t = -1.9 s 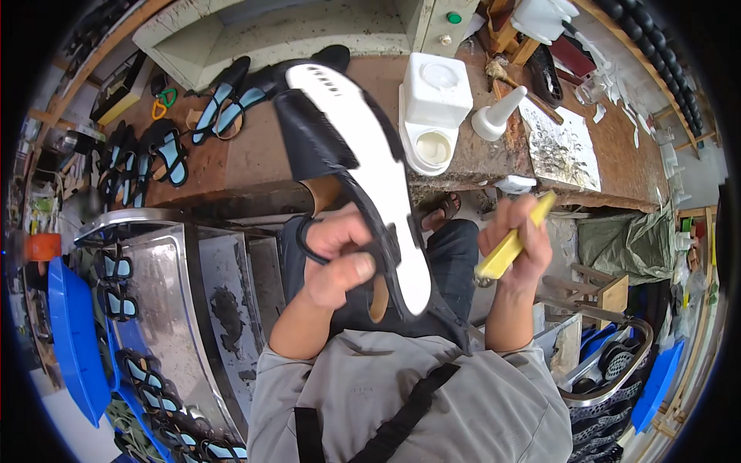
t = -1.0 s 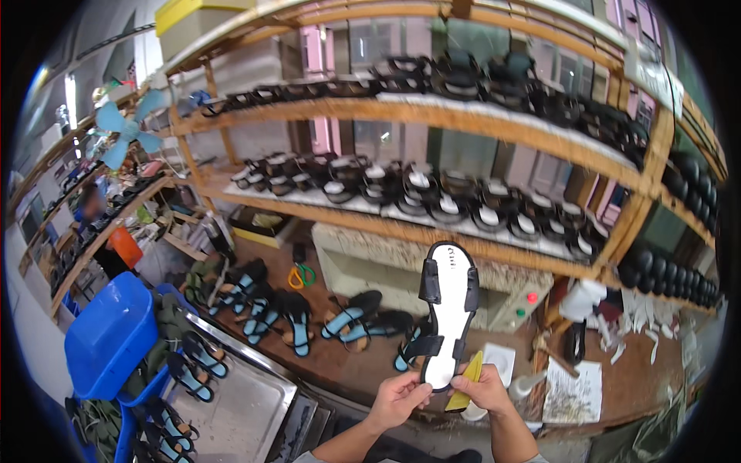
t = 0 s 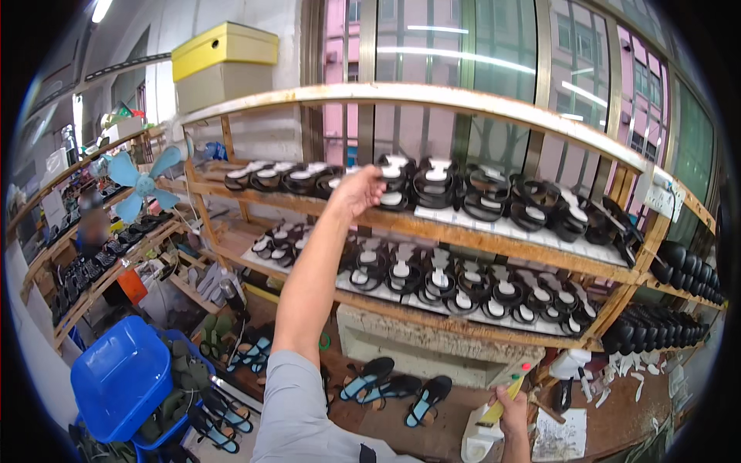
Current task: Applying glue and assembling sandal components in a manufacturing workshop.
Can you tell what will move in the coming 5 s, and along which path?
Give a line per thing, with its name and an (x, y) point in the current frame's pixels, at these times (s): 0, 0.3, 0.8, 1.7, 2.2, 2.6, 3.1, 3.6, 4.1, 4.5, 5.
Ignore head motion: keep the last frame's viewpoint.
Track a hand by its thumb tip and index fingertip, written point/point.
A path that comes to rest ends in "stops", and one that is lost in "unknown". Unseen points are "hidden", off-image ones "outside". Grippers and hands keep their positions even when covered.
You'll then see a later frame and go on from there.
black sandal with white sole marked 519: (427, 400) (427, 400) (427, 400) outside outside outside outside outside outside stops
yellow glue brush: (500, 403) (513, 401) (529, 421) (438, 462) (450, 458) (492, 450) (489, 452) outside outside outside outside
left hand: (377, 167)/(380, 174) (360, 279)/(369, 283) (409, 409)/(416, 400) outside outside (417, 459)/outside (426, 456)/(438, 461) outside outside stops
right hand: (500, 388)/(494, 391) (526, 385)/(514, 392) (537, 421)/(527, 420) outside/(435, 454) (451, 462)/(451, 451) (489, 450)/(487, 449) (485, 450)/(484, 451) outside outside outside outside

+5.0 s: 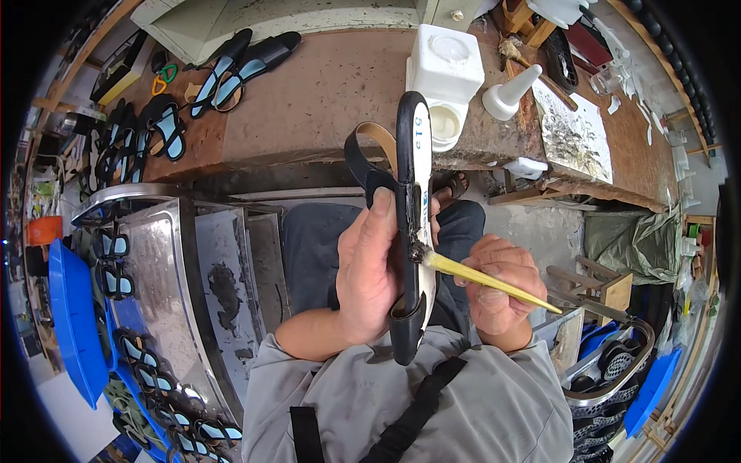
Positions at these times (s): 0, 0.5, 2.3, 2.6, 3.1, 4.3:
black sandal with white sole marked 519: (413, 229) (412, 232) (393, 233) (316, 164) (354, 135) (371, 144)
yellow glue brush: (486, 280) (485, 314) (491, 241) (472, 215) (461, 221) (479, 143)
left hand: (367, 191)/(425, 198) (363, 193)/(426, 201) (347, 198)/(408, 207) (263, 144)/(301, 113) (271, 135)/(320, 113) (378, 211)/(385, 194)
right hand: (473, 288)/(485, 269) (467, 318)/(481, 302) (470, 246)/(478, 230) (473, 195)/(454, 199) (449, 193)/(443, 206) (471, 140)/(468, 143)

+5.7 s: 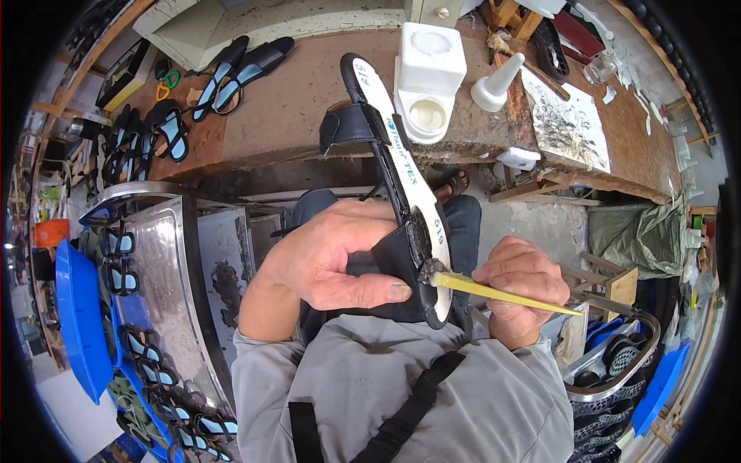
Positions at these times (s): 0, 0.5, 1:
black sandal with white sole marked 519: (401, 191) (422, 212) (414, 232)
yellow glue brush: (500, 294) (526, 327) (530, 324)
left hand: (401, 303)/(413, 268) (419, 317)/(433, 292) (418, 342)/(435, 312)
right hand: (480, 309)/(494, 283) (508, 334)/(515, 319) (514, 331)/(517, 320)

